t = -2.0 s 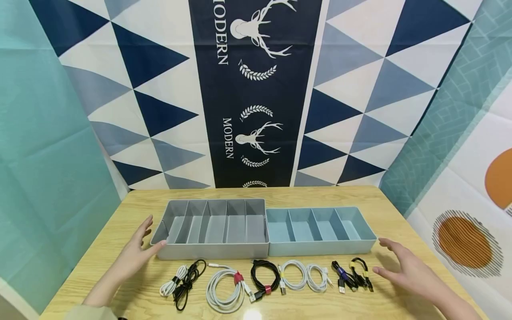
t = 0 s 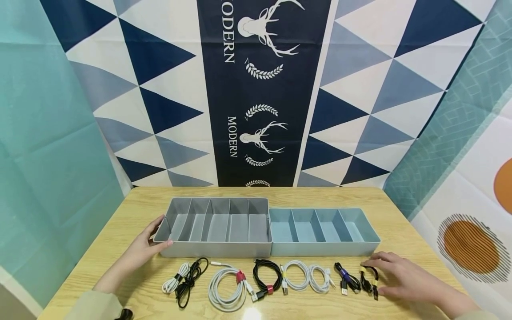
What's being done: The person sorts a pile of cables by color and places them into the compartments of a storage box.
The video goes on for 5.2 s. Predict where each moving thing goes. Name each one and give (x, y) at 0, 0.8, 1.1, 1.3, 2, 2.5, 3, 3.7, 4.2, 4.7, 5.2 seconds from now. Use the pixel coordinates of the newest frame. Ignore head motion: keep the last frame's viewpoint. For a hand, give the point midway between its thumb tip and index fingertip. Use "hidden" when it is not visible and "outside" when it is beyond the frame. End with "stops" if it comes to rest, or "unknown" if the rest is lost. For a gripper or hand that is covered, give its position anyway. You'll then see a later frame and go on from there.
black cable with yellow ties: (370, 281) (372, 277) (374, 270) (374, 266) (368, 246) (361, 232) (351, 219) (334, 206) (323, 202) (309, 205) (298, 211)
right hand: (378, 278) (381, 277) (384, 272) (386, 267) (379, 247) (374, 233) (365, 219) (348, 206) (336, 203) (322, 206) (310, 213)

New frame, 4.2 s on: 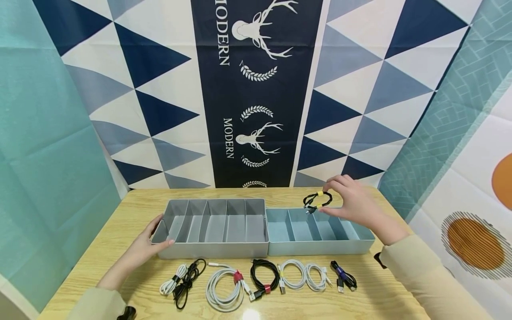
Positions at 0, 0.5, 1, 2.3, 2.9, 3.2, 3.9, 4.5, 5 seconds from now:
black cable with yellow ties: (318, 201) (304, 204) (294, 211) (281, 220) stops
right hand: (331, 202) (317, 206) (306, 212) (294, 221) (300, 219) (305, 217) (324, 214) (342, 219) (352, 231)

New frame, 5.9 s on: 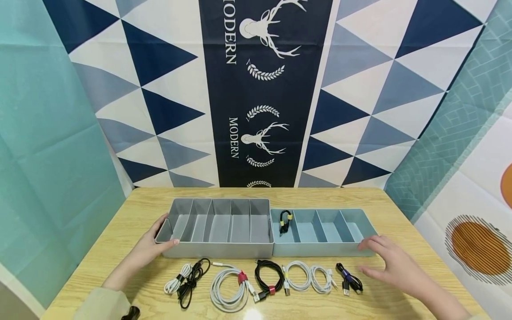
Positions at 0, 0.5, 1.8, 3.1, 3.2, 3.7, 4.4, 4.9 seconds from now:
black cable with blue tie: (349, 278) (349, 278) (350, 275) (354, 257) (354, 255) (350, 241) (336, 226) (326, 220)
right hand: (366, 262) (363, 275) (361, 278) (366, 259) (366, 257) (362, 243) (349, 228) (338, 222)

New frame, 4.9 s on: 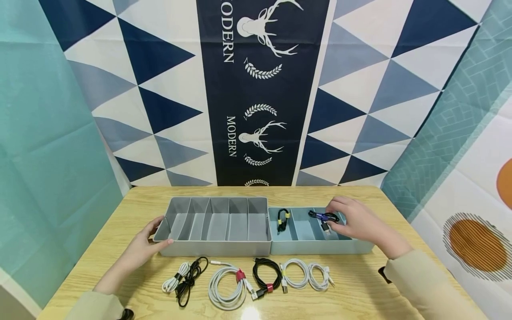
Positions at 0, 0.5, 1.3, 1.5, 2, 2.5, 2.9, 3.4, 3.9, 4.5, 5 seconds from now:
black cable with blue tie: (323, 218) (315, 217) (308, 220) (308, 221) (309, 222) (309, 222) (309, 228) stops
right hand: (335, 220) (327, 217) (319, 220) (319, 220) (318, 220) (318, 220) (319, 221) (320, 219) (324, 217) (319, 216) (313, 220)

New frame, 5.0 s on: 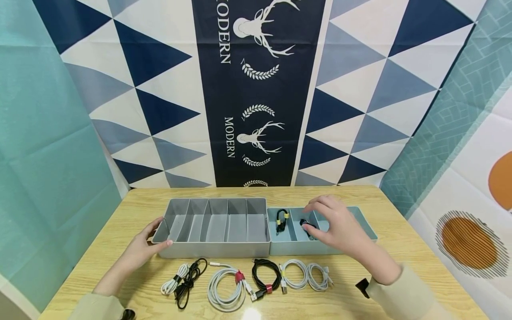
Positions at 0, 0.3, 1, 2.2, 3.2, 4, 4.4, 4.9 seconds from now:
black coiled cable with red tie: (266, 276) (266, 276) (266, 276) (266, 276) (266, 277) (266, 277) (268, 274) (270, 267)
right hand: (311, 220) (307, 227) (289, 250) (282, 286) (280, 289) (281, 285) (280, 277) (280, 269)

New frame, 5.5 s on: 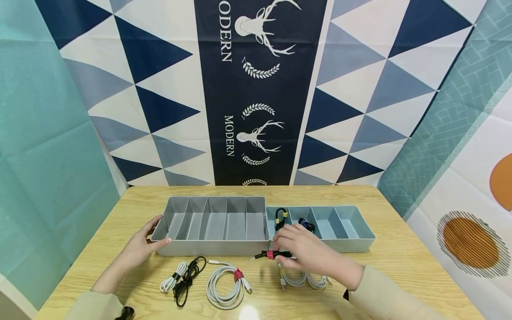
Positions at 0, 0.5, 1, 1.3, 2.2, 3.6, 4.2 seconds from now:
black coiled cable with red tie: (275, 255) (283, 248) (294, 236) (302, 227) (324, 214) (334, 217) (332, 220)
right hand: (283, 253) (291, 244) (303, 232) (312, 225) (337, 210) (344, 213) (343, 218)

